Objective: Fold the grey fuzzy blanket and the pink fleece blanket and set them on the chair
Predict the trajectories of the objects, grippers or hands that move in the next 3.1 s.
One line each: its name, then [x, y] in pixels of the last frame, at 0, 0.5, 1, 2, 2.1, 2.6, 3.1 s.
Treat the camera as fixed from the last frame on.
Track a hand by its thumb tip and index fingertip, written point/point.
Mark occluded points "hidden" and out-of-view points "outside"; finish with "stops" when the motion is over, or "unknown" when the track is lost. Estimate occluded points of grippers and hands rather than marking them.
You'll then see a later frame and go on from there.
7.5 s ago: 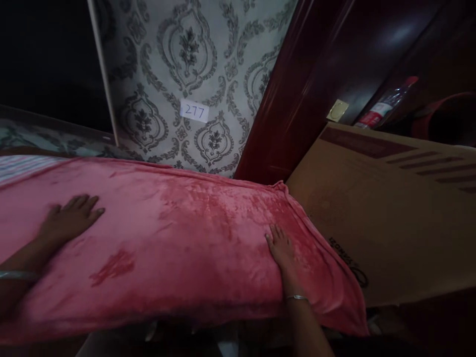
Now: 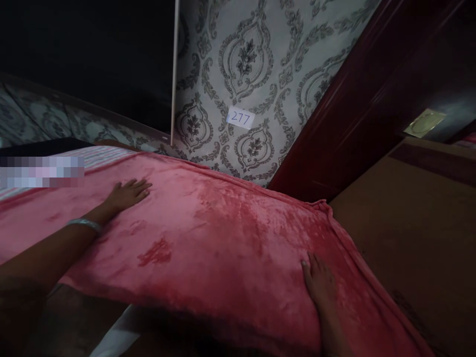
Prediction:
pink fleece blanket: [212, 248] [212, 248] [212, 248] [194, 225] [194, 224] [196, 230] [202, 232]
left hand: [147, 192]/[150, 184] [146, 193]/[148, 187] [144, 194]/[145, 185] [108, 172]/[106, 174] [116, 173]/[117, 176] [134, 191]/[134, 192] [152, 207]/[153, 211]
right hand: [305, 261]/[309, 255] [304, 265]/[309, 257] [294, 252]/[294, 245] [245, 235]/[248, 224] stops

